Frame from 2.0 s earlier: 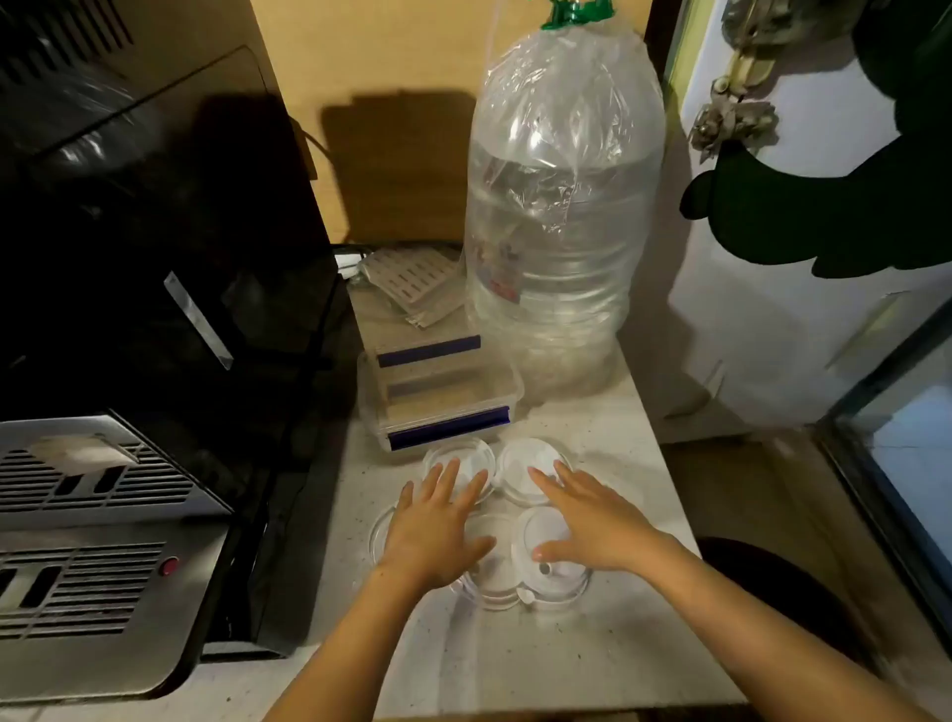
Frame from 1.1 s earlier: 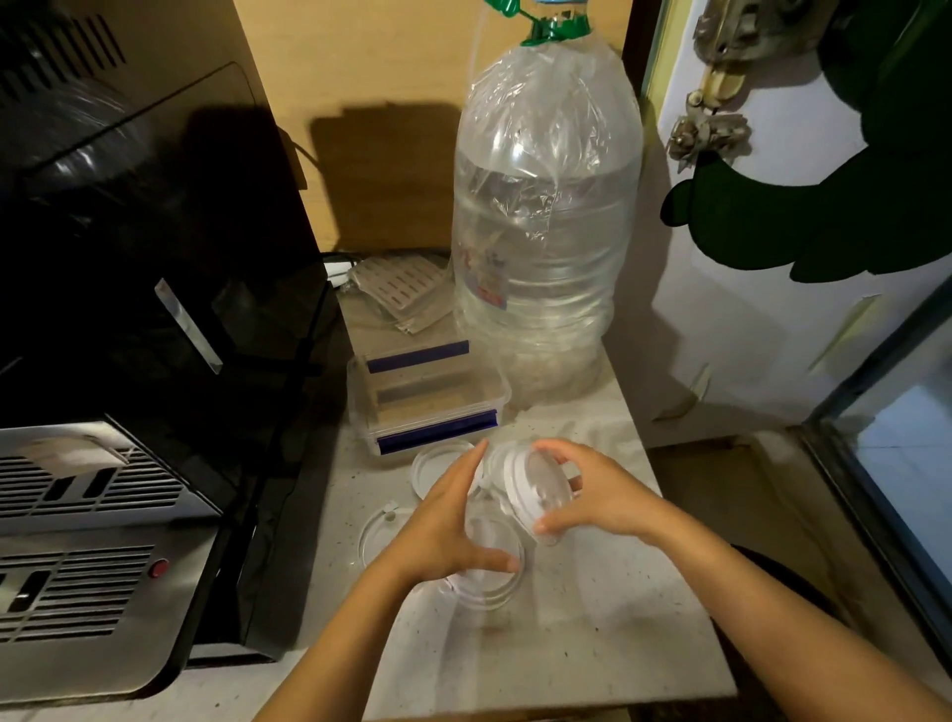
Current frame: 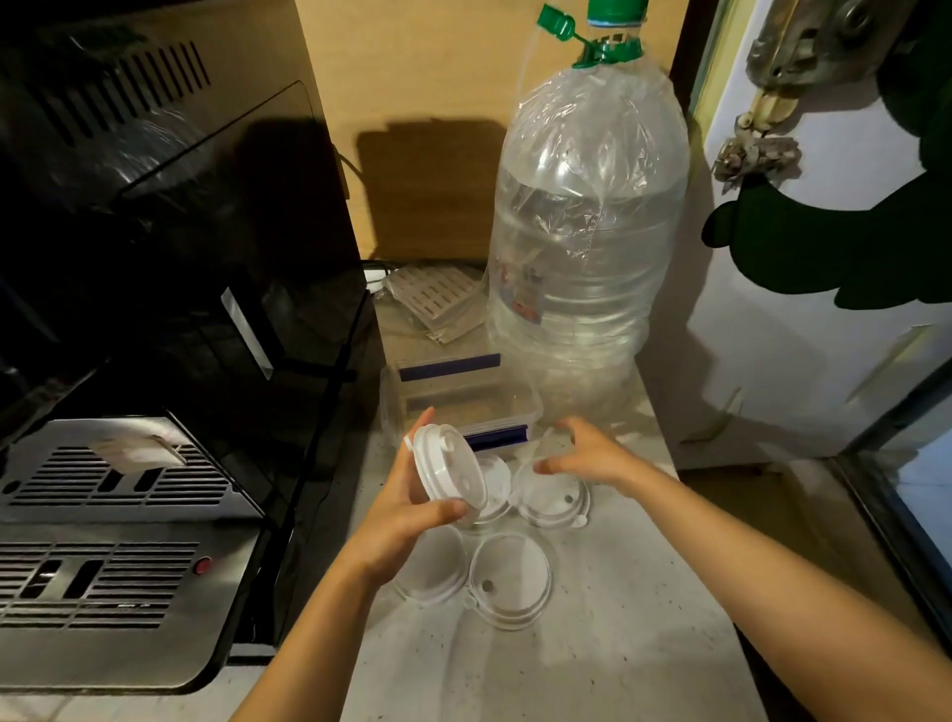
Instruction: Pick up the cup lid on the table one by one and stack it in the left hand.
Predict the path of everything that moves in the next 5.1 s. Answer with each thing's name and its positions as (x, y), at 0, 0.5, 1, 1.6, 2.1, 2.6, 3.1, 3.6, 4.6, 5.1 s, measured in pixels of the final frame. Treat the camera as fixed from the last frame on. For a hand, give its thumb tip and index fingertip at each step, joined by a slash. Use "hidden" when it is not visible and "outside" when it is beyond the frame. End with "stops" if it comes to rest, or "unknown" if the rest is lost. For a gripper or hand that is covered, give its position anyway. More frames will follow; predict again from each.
white plastic cup lid: (448, 469) (449, 467) (459, 458) (459, 434) hidden hidden hidden hidden hidden hidden
white plastic cup lid: (552, 493) (540, 494) (567, 466) (513, 416) (500, 424) (508, 446) (520, 475) (490, 453) (437, 510) (447, 457)
white plastic cup lid: (509, 578) (509, 578) (509, 578) (509, 578) (509, 578) (509, 578) (509, 578) (509, 578) (509, 582) (527, 458)
left hand: (474, 512)/(438, 405) (471, 502)/(443, 405) (478, 489)/(456, 400) (460, 425)/(492, 403) (503, 430)/(533, 393) (513, 439)/(540, 408) (527, 457)/(548, 457) (473, 456)/(489, 428) (446, 511)/(449, 451) (455, 477)/(453, 401)
right hand: (530, 468)/(553, 422) (516, 514)/(536, 456) (552, 498)/(558, 429) (527, 442)/(494, 431) (520, 449)/(495, 453) (520, 467)/(500, 484) (522, 485)/(502, 506) (561, 518)/(497, 499) (530, 600)/(490, 538) (529, 493)/(500, 410)

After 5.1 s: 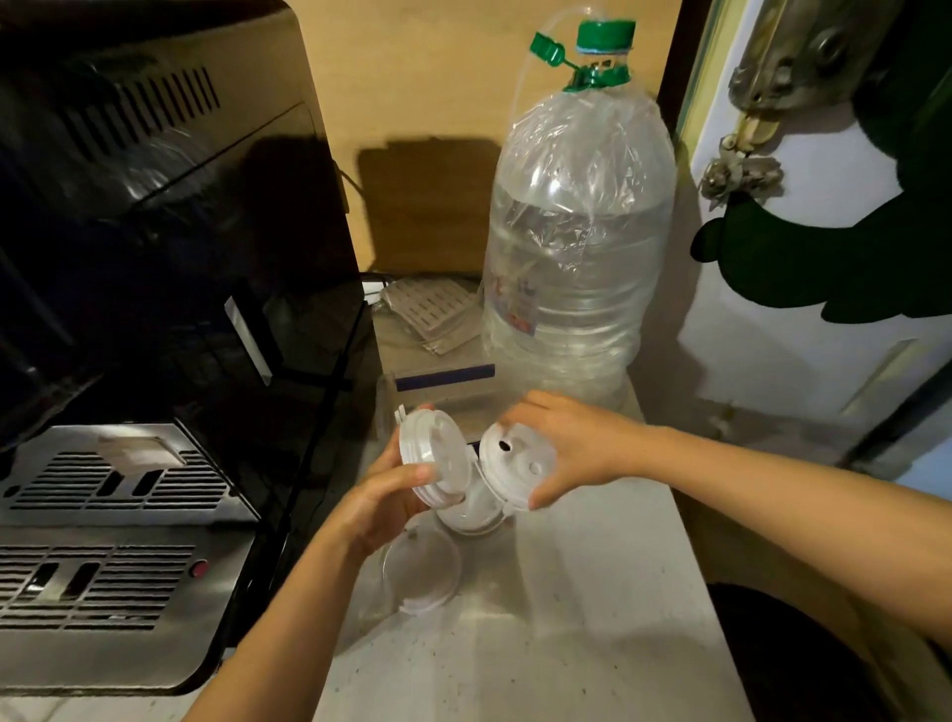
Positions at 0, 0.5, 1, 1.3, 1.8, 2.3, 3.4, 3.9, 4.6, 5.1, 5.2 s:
white plastic cup lid: (437, 457) (440, 426) hidden hidden hidden hidden hidden hidden hidden hidden hidden
white plastic cup lid: (518, 463) (479, 417) (449, 426) (439, 440) (406, 448) (400, 466) (413, 453) (444, 430) hidden hidden hidden
white plastic cup lid: (473, 503) (473, 503) (473, 503) (473, 503) (473, 503) (465, 503) (476, 458) (493, 432) (484, 435) (482, 426) (481, 427)
left hand: (447, 481)/(447, 408) (468, 453)/(469, 378) (451, 443)/(457, 376) (447, 450)/(454, 389) (411, 461)/(417, 411) (409, 481)/(403, 425) (416, 465)/(414, 412) (445, 434)/(466, 408) (450, 432)/(495, 399) (455, 434)/(489, 394) (454, 436)/(488, 395)
right hand: (519, 498)/(493, 417) (458, 442)/(466, 363) (432, 463)/(443, 373) (420, 476)/(435, 387) (481, 497)/(462, 430) (493, 532)/(438, 482) (497, 458)/(501, 462) (481, 392)/(492, 402) (452, 383)/(466, 395) (442, 372)/(450, 377) (441, 373)/(451, 374)

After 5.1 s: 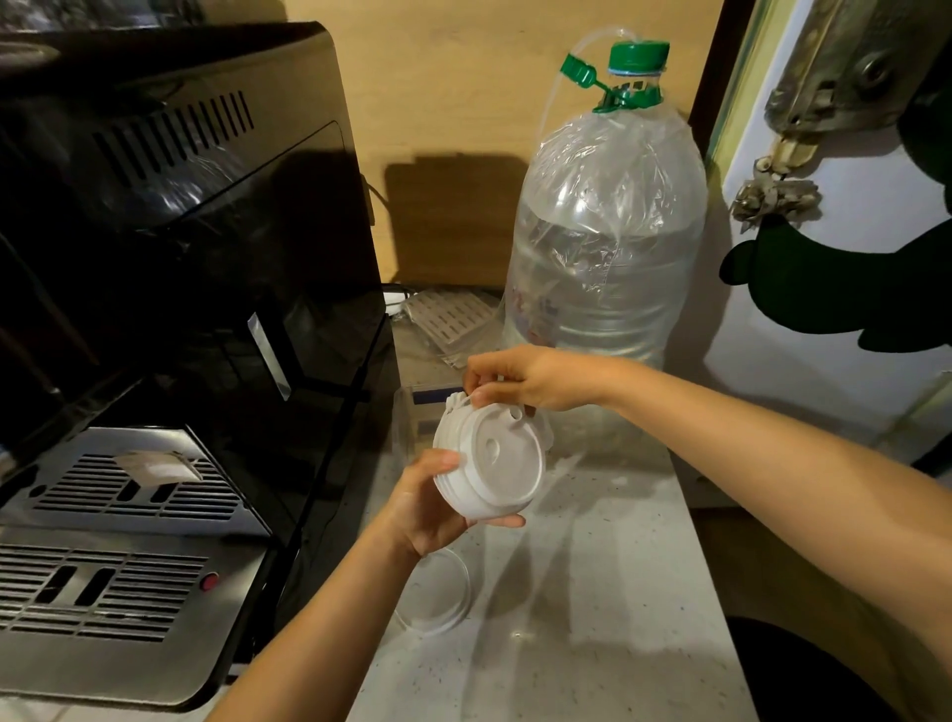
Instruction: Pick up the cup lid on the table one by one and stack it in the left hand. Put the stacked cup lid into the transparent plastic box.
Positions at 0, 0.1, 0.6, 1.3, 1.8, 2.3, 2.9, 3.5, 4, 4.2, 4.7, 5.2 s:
white plastic cup lid: (498, 459) (498, 459) (463, 432) (453, 442) (429, 484) (376, 556) (374, 578) (407, 517) (455, 445) hidden hidden hidden
white plastic cup lid: (431, 591) (431, 591) (431, 591) (431, 591) (431, 591) (431, 591) (429, 588) (500, 488) (498, 434) (502, 421) (498, 397) (501, 388)
left hand: (470, 462)/(506, 417) (469, 463)/(505, 418) (447, 453)/(481, 408) (435, 447)/(476, 415) (418, 487)/(458, 455) (359, 567)/(402, 522) (361, 588)/(402, 545) (394, 526)/(425, 476) (465, 450)/(504, 416) (479, 428)/(514, 394) (478, 398)/(511, 368) (487, 380)/(516, 365)
right hand: (460, 394)/(468, 401) (458, 395)/(468, 396) (466, 452)/(474, 352) (466, 492)/(445, 386) (442, 533)/(423, 422) (434, 616)/(452, 522) (404, 614)/(439, 544) (482, 527)/(508, 446) (483, 470)/(504, 381) (486, 454)/(505, 364) (483, 438)/(498, 348) (496, 432)/(500, 344)

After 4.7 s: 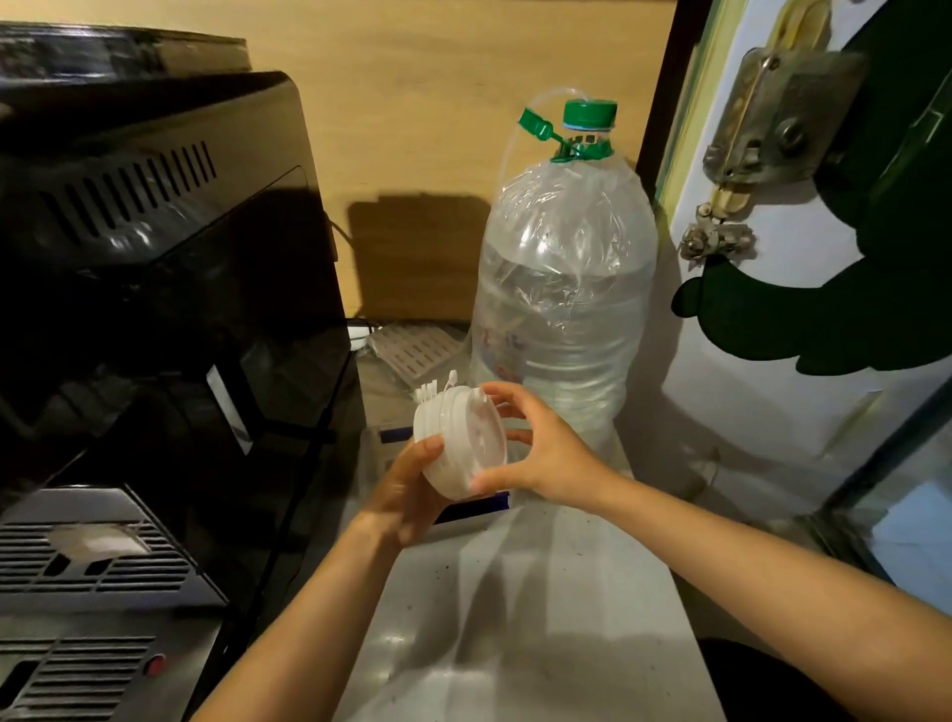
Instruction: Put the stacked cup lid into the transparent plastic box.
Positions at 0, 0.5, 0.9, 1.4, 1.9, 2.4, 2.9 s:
white plastic cup lid: (472, 442) (474, 425) (471, 406) (469, 408) (453, 428) (449, 448) (449, 453)
left hand: (452, 445)/(482, 409) (460, 424)/(487, 404) (446, 404)/(481, 388) (437, 398)/(447, 402) (455, 471)/(436, 411) (450, 490)/(432, 436) (451, 492)/(435, 438)
right hand: (457, 483)/(469, 390) (469, 475)/(471, 385) (461, 457)/(465, 372) (455, 445)/(463, 380) (439, 465)/(451, 407) (449, 477)/(453, 433) (451, 484)/(453, 434)

